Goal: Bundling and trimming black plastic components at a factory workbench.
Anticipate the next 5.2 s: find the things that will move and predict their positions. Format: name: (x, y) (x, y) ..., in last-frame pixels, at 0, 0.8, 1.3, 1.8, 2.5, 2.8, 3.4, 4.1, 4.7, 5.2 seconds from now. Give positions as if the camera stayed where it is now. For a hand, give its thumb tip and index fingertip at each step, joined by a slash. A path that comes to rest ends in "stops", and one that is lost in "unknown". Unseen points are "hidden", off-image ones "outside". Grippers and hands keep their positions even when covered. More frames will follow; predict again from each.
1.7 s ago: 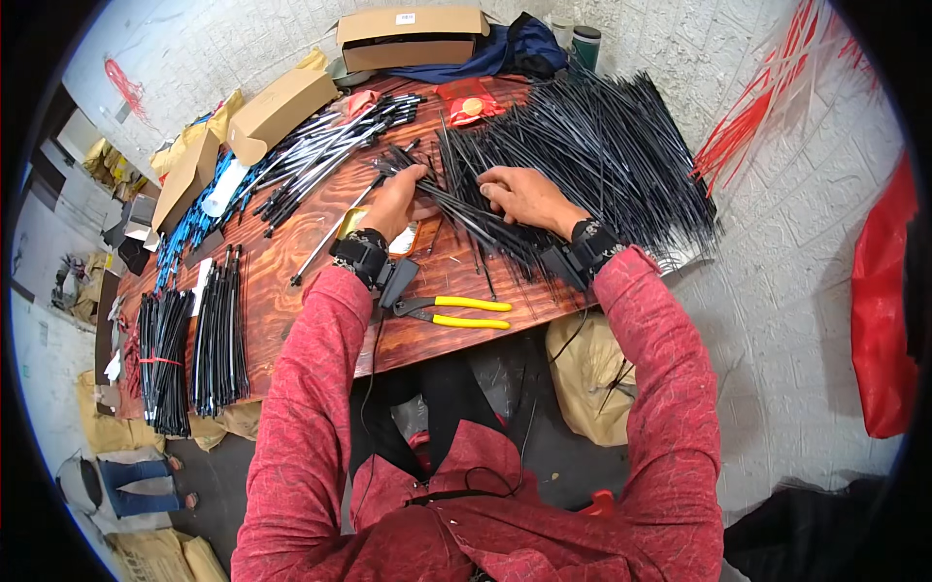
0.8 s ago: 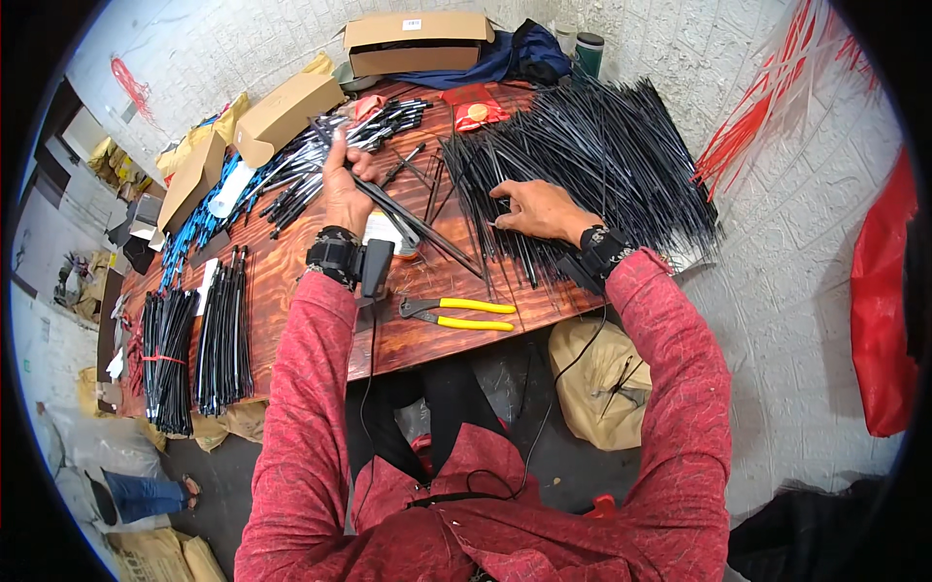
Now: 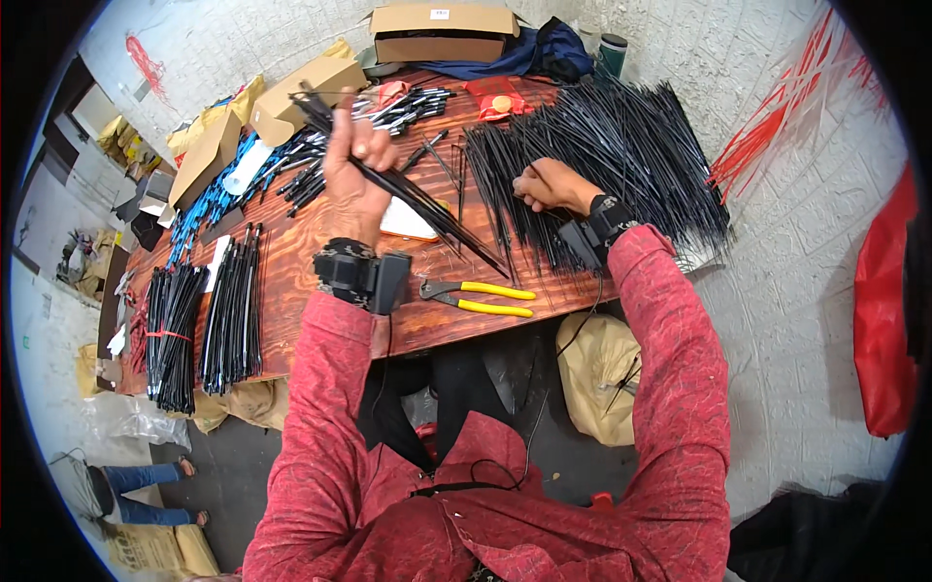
bunch of thin black plastic rods: (393, 182) (287, 233) (272, 264) (242, 219) (278, 211) (236, 228) (212, 294) (268, 310) (323, 329) (329, 335)
left hand: (335, 116)/(353, 100) (228, 189)/(242, 170) (218, 202)/(241, 179) (168, 161)/(221, 155) (275, 188)/(288, 199) (203, 201)/(230, 205) (201, 268)/(224, 267) (265, 308)/(291, 292) (328, 322)/(339, 317) (335, 328)/(348, 329)
right hand: (513, 181)/(524, 195) (489, 153)/(494, 163) (274, 211)/(291, 181) (241, 232)/(261, 220) (286, 234)/(297, 233) (281, 248)/(288, 246) (307, 335)/(313, 326) (360, 339)/(359, 340) (386, 361)/(387, 380) (392, 388)/(400, 405)

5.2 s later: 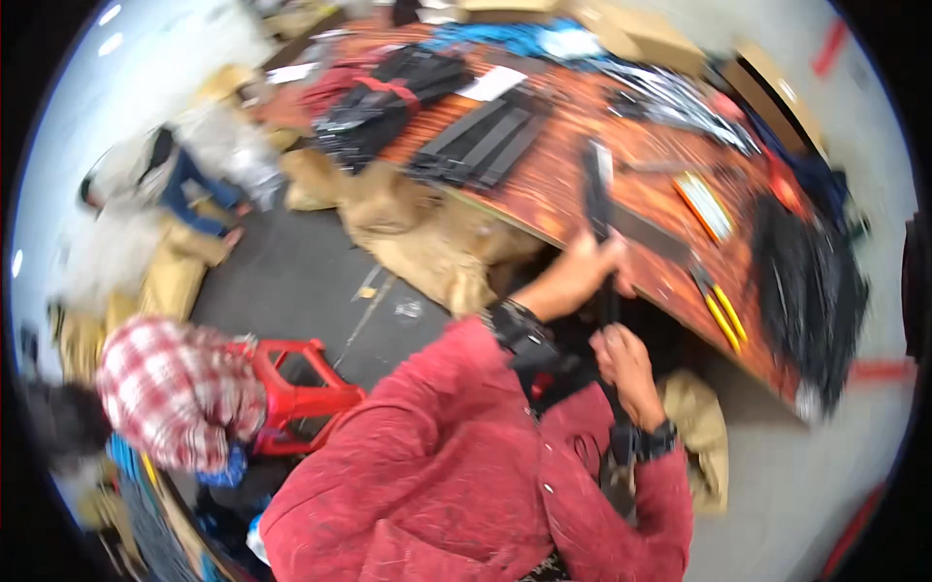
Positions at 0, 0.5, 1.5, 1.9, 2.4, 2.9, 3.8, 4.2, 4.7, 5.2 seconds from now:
bunch of thin black plastic rods: (601, 240) (578, 238) (589, 228) (594, 228) (611, 225) (612, 237) (612, 234) (659, 159) (620, 206) (648, 288)
left hand: (626, 244)/(624, 253) (597, 232)/(602, 243) (615, 233)/(615, 234) (622, 237)/(616, 224) (617, 235)/(626, 219) (615, 236)/(620, 224) (622, 223)/(627, 227) (664, 182)/(664, 173) (639, 220)/(641, 211) (631, 300)/(631, 307)
right hand: (609, 328)/(597, 345) (604, 322)/(592, 333) (611, 316)/(599, 329) (620, 309)/(609, 321) (635, 316)/(613, 322) (626, 317)/(603, 329) (612, 323)/(588, 335) (637, 305)/(616, 311) (630, 306)/(610, 305) (654, 328)/(657, 304)

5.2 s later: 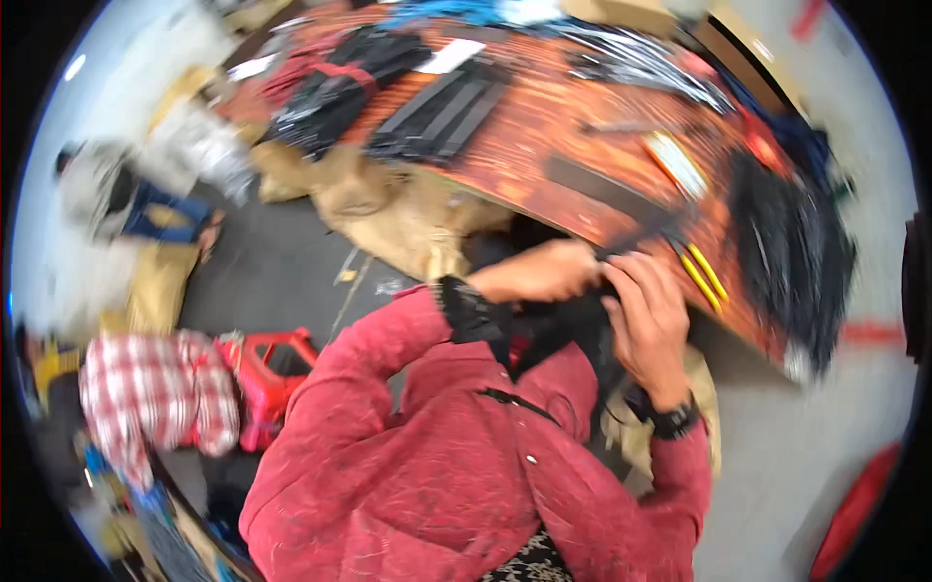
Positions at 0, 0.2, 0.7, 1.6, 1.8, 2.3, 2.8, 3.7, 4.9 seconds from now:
bunch of thin black plastic rods: (606, 256) (594, 313) (587, 281) (596, 285) (598, 274) (574, 267) (580, 259) (559, 251) (588, 190)
left hand: (590, 270)/(591, 277) (588, 317)/(582, 317) (563, 294)/(547, 295) (566, 284)/(549, 294) (569, 279)/(550, 278) (549, 265)/(528, 283) (556, 253)/(535, 266) (544, 238)/(523, 239) (598, 171)/(603, 172)
right hand: (613, 297)/(614, 271) (603, 317)/(601, 290) (610, 291)/(623, 290) (634, 299)/(648, 291) (634, 291)/(653, 292) (624, 277)/(647, 272) (630, 265)/(656, 266) (608, 280)/(624, 302) (643, 264)/(632, 245)

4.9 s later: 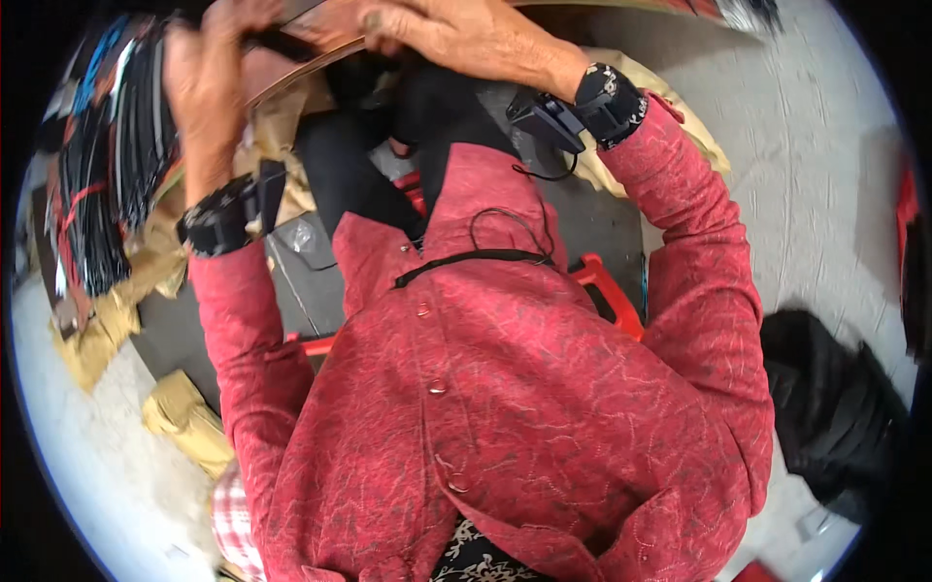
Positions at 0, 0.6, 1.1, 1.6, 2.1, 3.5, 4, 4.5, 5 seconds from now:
bunch of thin black plastic rods: (248, 29) (193, 24) (340, 57) (326, 131) (260, 90) (326, 33) (317, 49) (270, 36) (266, 32)
left hand: (232, 7)/outside (189, 12)/(207, 9) (333, 69)/(345, 69) (341, 132)/(364, 120) (265, 101)/(289, 60) (328, 89)/(352, 86) (348, 95)/(365, 87) (274, 64)/(280, 47) (298, 55)/(285, 47)
right hand: (388, 14)/(368, 10) (611, 115)/(591, 116) (595, 80)/(573, 83) outside (425, 77)/(453, 100) (438, 114)/(422, 141) (433, 116)/(422, 147) (407, 85)/(397, 131) (394, 81)/(382, 106)

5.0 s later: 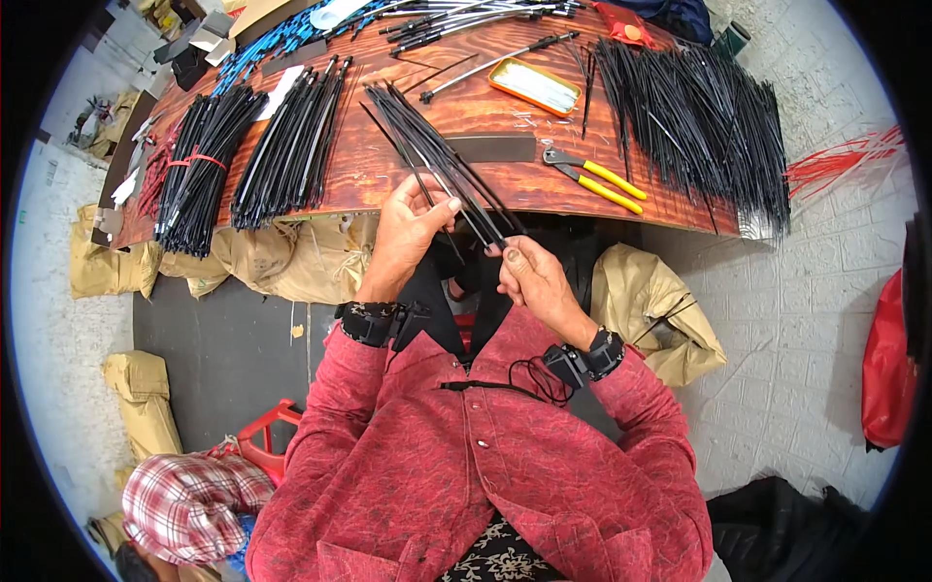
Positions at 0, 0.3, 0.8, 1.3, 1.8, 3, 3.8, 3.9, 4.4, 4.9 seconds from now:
bunch of thin black plastic rods: (441, 167) (457, 171) (461, 167) (454, 159) (448, 153) (449, 185) (441, 177) (434, 178) (406, 148) (382, 153)
left hand: (459, 200)/(448, 186) (457, 204)/(442, 196) (440, 211)/(439, 195) (424, 224)/(406, 192) (429, 182)/(428, 170) (429, 172)/(428, 171) (412, 157)/(418, 149) (410, 157)/(415, 148) (389, 144)/(391, 134) (351, 138)/(368, 137)
right hand: (510, 248)/(491, 259) (514, 240)/(499, 249) (523, 234)/(504, 246) (518, 233)/(499, 246) (515, 244)/(499, 253) (515, 253)/(497, 261) (516, 241)/(506, 246) (515, 240)/(507, 245) (523, 228)/(513, 233) (528, 223)/(517, 228)

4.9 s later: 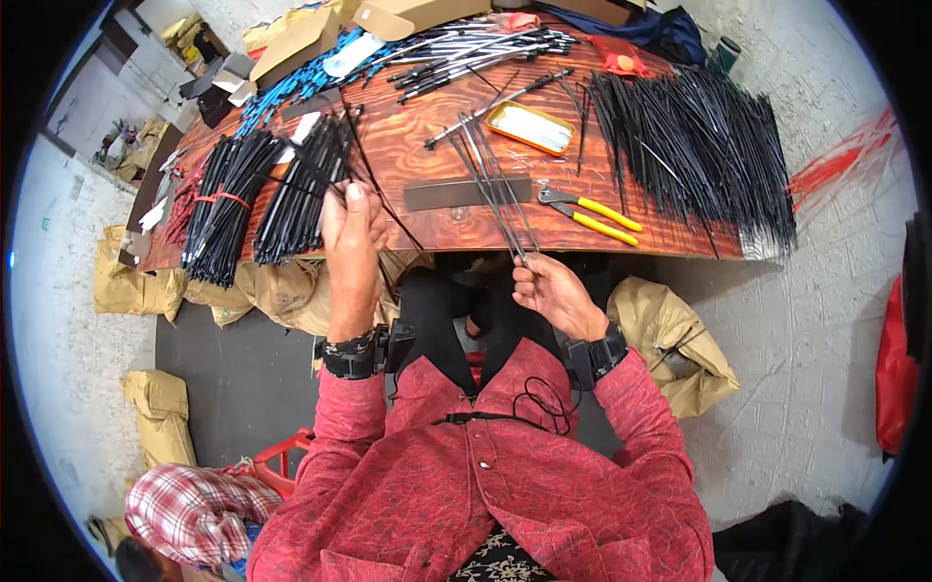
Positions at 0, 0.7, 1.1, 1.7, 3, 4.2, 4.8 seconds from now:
bunch of thin black plastic rods: (386, 196) (380, 188) (386, 164) (389, 135) (376, 146) (402, 149) (404, 154)
left hand: (356, 184)/(371, 183) (340, 154)/(354, 156) (345, 140)/(366, 137) (379, 102)/(379, 109) (390, 117)/(374, 121) (403, 132)/(404, 121) (411, 129)/(413, 127)
right hand: (528, 259)/(517, 264) (507, 242)/(494, 250) (508, 216)/(488, 226) (479, 215)/(465, 221) (507, 247)/(507, 240) (443, 103)/(449, 116) (429, 144)/(444, 144)

